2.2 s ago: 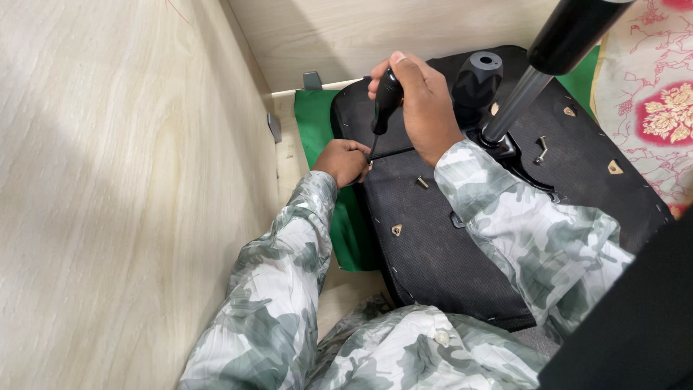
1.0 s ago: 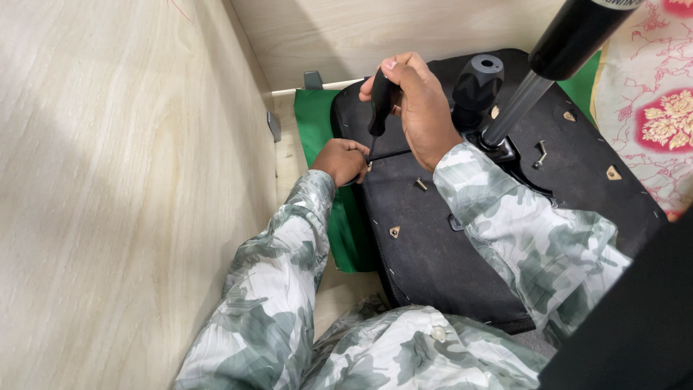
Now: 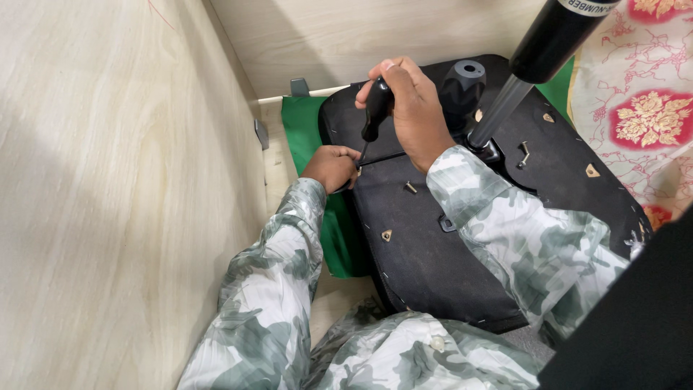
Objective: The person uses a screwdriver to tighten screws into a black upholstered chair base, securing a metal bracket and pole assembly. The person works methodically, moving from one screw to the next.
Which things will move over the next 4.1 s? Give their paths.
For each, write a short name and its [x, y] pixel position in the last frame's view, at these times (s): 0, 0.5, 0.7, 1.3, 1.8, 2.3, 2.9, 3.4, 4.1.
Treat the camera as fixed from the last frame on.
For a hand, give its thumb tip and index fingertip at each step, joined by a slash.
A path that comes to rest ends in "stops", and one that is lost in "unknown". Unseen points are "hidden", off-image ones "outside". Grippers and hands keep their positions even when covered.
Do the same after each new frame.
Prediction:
black-handled screwdriver: [374, 118] [364, 124] [353, 127] [355, 130] [366, 125] stops
right hand: [392, 64]/[370, 83] [364, 74]/[362, 82] [347, 86]/[342, 94] [355, 85]/[337, 107] [377, 74]/[352, 100] [386, 62]/[358, 93] [373, 76]/[353, 87] [377, 70]/[356, 87] [371, 73]/[349, 90]

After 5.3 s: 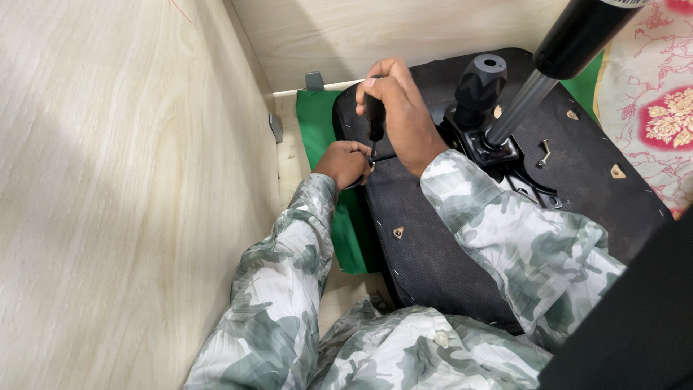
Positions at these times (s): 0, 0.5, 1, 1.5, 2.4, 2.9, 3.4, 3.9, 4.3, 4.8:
black-handled screwdriver: [376, 120] [384, 111] [365, 120] [382, 115] [392, 113] [389, 110] [369, 113] [375, 111] [374, 112] [382, 110]
right hand: [376, 78]/[368, 84] [395, 69]/[373, 71] [367, 80]/[347, 95] [391, 64]/[367, 80] [401, 65]/[395, 67] [399, 64]/[381, 67] [370, 73]/[352, 80] [380, 62]/[374, 83] [380, 63]/[356, 76] [391, 56]/[366, 76]

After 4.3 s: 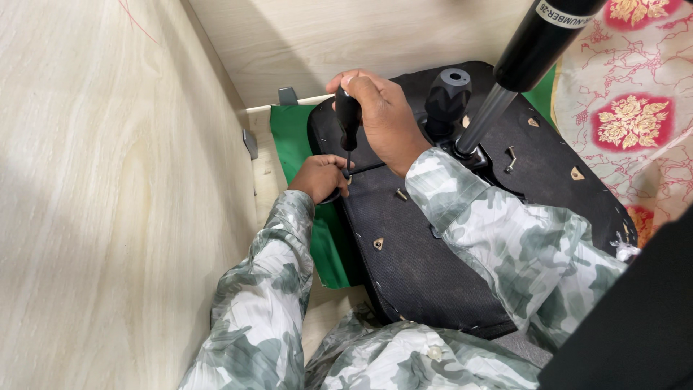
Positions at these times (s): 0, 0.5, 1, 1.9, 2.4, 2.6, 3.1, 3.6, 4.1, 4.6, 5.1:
black-handled screwdriver: [349, 127] [356, 125] [339, 134] [346, 126] [347, 128] [348, 127] [352, 125] [354, 124] [345, 120] [336, 121] [331, 129]
left hand: [345, 182]/[354, 169] [346, 182]/[354, 170] [345, 183]/[354, 172] [343, 184]/[351, 173] [343, 183]/[352, 172] [344, 181]/[352, 171] [340, 186]/[352, 170] [339, 177]/[351, 170] [340, 186]/[344, 167] [340, 177]/[343, 180] [341, 178]/[343, 183]
right hand: [352, 81]/[330, 93] [362, 74]/[339, 92] [333, 100]/[325, 114] [352, 74]/[337, 98] [347, 78]/[345, 90] [347, 83]/[344, 95] [355, 72]/[345, 84] [358, 78]/[346, 91] [346, 68]/[334, 86] [327, 81]/[322, 85] [333, 100]/[317, 112]

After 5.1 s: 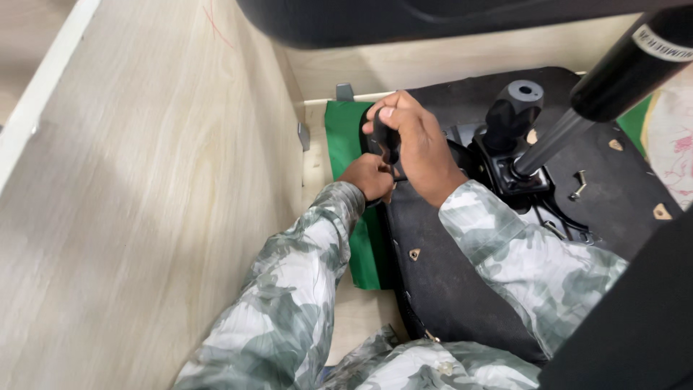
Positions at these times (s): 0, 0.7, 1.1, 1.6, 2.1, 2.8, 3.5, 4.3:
black-handled screwdriver: [388, 141] [406, 137] [404, 133] [411, 129] [416, 131] [396, 128] [404, 129] [413, 127]
left hand: [388, 183]/[390, 189] [385, 191]/[398, 177] stops
right hand: [394, 114]/[376, 124] [413, 96]/[389, 113] [413, 88]/[406, 92] [414, 97]/[415, 87] [427, 88]/[405, 98] [401, 78]/[377, 92] [407, 87]/[384, 92] [431, 79]/[408, 86]

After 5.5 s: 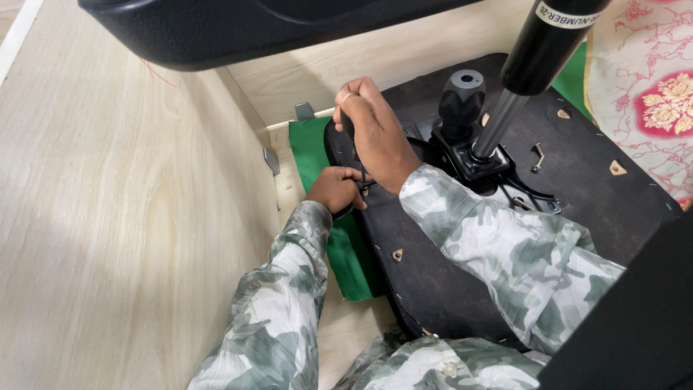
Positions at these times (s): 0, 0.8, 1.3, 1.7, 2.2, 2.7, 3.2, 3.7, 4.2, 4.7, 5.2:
right hand: [346, 94]/[338, 106] [363, 89]/[343, 103] [361, 88]/[345, 101] [360, 87]/[345, 107] [354, 95]/[340, 105] [364, 93]/[343, 108] [360, 88]/[341, 103] [359, 79]/[338, 108] [350, 91]/[343, 100] [350, 89]/[333, 100] [356, 87]/[337, 105]

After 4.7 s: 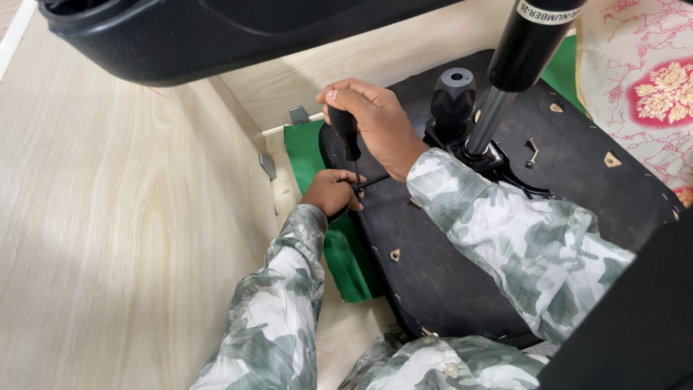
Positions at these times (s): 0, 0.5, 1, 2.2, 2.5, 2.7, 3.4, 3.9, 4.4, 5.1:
left hand: [354, 202]/[365, 184] [355, 202]/[364, 183] [354, 204]/[363, 184] [353, 201]/[363, 185] [353, 202]/[362, 182] [361, 202]/[366, 180] [360, 185]/[363, 193] [351, 189]/[359, 182] [350, 189]/[360, 183] [350, 160]/[360, 181]
right hand: [336, 92]/[320, 104] [342, 90]/[325, 109] [342, 89]/[326, 117] [330, 96]/[321, 108] [339, 90]/[326, 103] [338, 86]/[323, 106] [332, 91]/[340, 99] [336, 89]/[335, 90] [345, 88]/[329, 101] [344, 89]/[326, 105]

